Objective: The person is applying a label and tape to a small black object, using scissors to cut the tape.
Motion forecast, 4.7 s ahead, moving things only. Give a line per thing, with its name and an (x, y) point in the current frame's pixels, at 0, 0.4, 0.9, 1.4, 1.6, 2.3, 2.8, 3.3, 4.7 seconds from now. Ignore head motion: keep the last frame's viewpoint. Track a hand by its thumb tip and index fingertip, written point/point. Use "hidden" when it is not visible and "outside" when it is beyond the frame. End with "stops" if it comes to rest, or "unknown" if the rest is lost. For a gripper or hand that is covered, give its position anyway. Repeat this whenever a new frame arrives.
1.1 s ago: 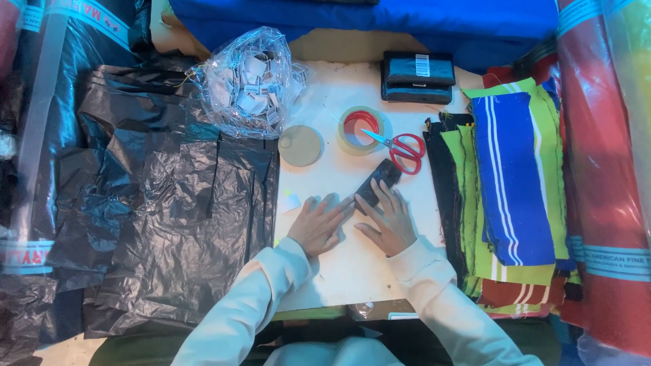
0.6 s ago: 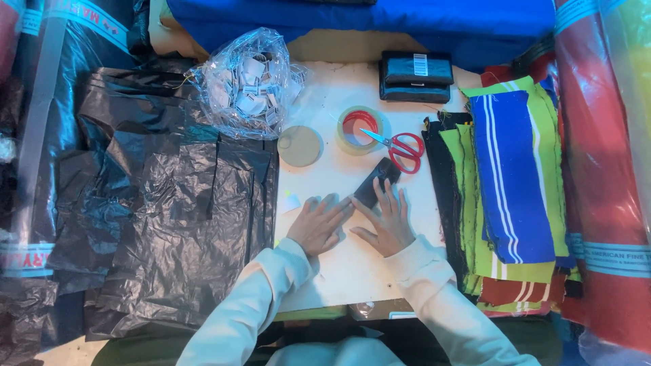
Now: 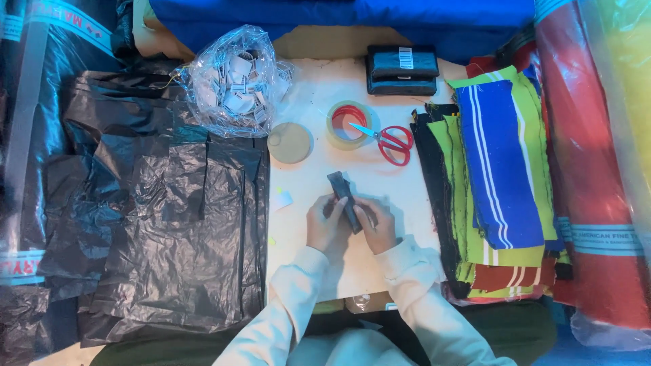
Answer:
left hand: (348, 199)/(342, 197) (344, 193)/(347, 197) (343, 193)/(345, 201) (342, 193)/(337, 200) (341, 193)/(335, 196) (346, 179)/(355, 165) (356, 168)/(339, 168) (344, 174)/(337, 180) (339, 211)/(337, 207)
right hand: (356, 206)/(352, 199) (355, 188)/(359, 198) (354, 191)/(362, 201) (357, 191)/(361, 182) (350, 203)/(360, 200) (347, 205)/(347, 195) (346, 206)/(350, 195) (347, 212)/(353, 206) (345, 211)/(346, 198)

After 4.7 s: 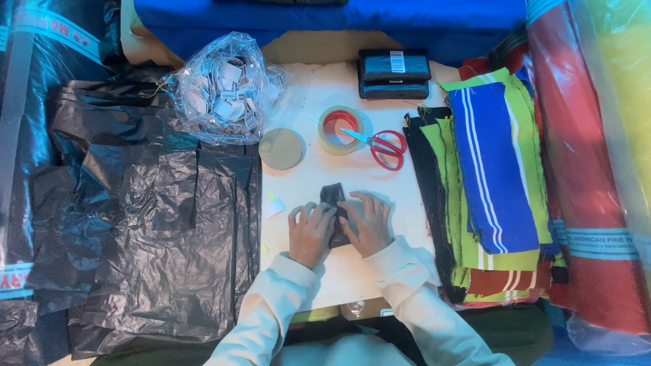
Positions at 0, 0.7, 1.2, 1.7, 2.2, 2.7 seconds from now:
left hand: (333, 218)/(331, 214) (332, 216)/(334, 203) (335, 217)/(324, 179) (336, 227)/(333, 209) (334, 223)/(332, 209) (333, 219)/(329, 203)
right hand: (339, 218)/(340, 204) (345, 213)/(341, 204) (344, 204)/(340, 203) (343, 199)/(338, 195) (345, 198)/(353, 196) (342, 201)/(343, 204)

